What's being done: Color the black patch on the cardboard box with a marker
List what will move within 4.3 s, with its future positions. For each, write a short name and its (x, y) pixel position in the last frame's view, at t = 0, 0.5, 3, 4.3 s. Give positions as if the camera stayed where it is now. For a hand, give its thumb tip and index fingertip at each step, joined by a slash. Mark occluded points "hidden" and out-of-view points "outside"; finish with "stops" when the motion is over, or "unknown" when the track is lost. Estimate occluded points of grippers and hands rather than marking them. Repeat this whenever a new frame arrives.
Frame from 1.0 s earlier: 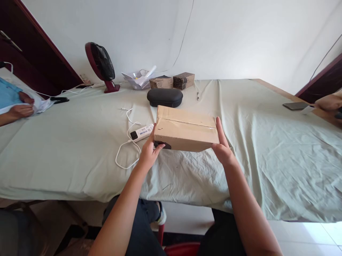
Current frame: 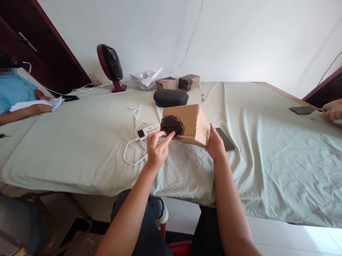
cardboard box with black patch: (185, 125) (190, 129) (188, 134) (185, 126)
left hand: (166, 138)/(175, 132) (170, 144)/(179, 140) (176, 155)/(164, 125) (158, 133)/(154, 134)
right hand: (212, 127)/(206, 124) (210, 128)/(201, 132) (209, 130)/(208, 120) (205, 128)/(212, 111)

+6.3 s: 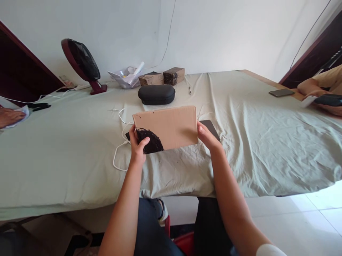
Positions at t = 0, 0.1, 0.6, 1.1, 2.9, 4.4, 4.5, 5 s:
cardboard box with black patch: (166, 129) (165, 129) (174, 126) (174, 128) (174, 127) (168, 128) (169, 127) (174, 134)
left hand: (148, 138)/(137, 124) (151, 141)/(138, 124) (163, 151)/(136, 122) (162, 153)/(142, 122) (158, 153)/(153, 133) (138, 132)/(142, 123) (134, 130)/(145, 124) (142, 144)/(139, 127)
right hand: (194, 126)/(188, 118) (190, 132)/(185, 118) (204, 126)/(193, 114) (194, 123)/(198, 105) (198, 131)/(198, 105) (189, 135)/(189, 107) (189, 135)/(189, 108) (193, 122)/(190, 112)

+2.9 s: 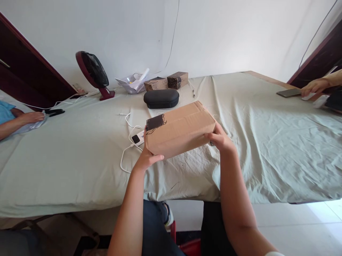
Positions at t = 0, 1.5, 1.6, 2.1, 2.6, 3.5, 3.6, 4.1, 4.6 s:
cardboard box with black patch: (180, 130) (174, 131) (174, 130) (179, 137) (165, 129) (168, 128) (168, 128) (170, 133) (165, 133)
left hand: (164, 155)/(159, 136) (145, 135)/(148, 126) (141, 134)/(151, 127) (149, 147)/(146, 130) (169, 149)/(134, 125) (172, 149)/(139, 125) (173, 150)/(139, 125) (158, 144)/(144, 123) (152, 144)/(141, 124)
right hand: (203, 134)/(202, 108) (194, 138)/(194, 110) (194, 138)/(194, 111) (198, 125)/(195, 115) unknown

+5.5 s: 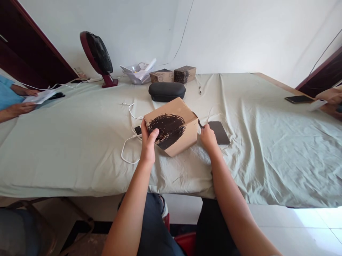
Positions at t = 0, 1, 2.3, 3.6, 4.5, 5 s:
cardboard box with black patch: (172, 126) (168, 125) (163, 125) (178, 124) (168, 125) (167, 123)
black marker: (201, 126) (204, 152) (193, 155) (224, 125) (205, 133) (194, 145)
left hand: (158, 128)/(147, 114) (181, 139)/(146, 116) (175, 134)/(151, 119) (181, 147)/(161, 124) (173, 140)/(143, 117) (173, 137)/(143, 116)
right hand: (203, 131)/(201, 130) (190, 138)/(192, 141) (176, 138)/(176, 141) (208, 120)/(210, 126) (193, 124)/(193, 129) (177, 135)/(179, 140)

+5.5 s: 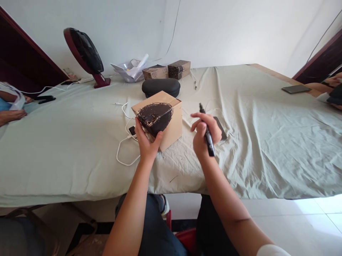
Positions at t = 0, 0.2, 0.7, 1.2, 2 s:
cardboard box with black patch: (161, 117) (162, 116) (164, 115) (167, 111) (167, 111)
black marker: (207, 131) (203, 124) (201, 125) (200, 131) (185, 143)
black marker cap: (198, 128) (197, 129) (196, 130) (188, 118) (153, 132)
right hand: (200, 124)/(194, 117) (199, 124)/(198, 118) (197, 131)/(197, 124) (189, 125)/(192, 125) (173, 137)/(171, 136)

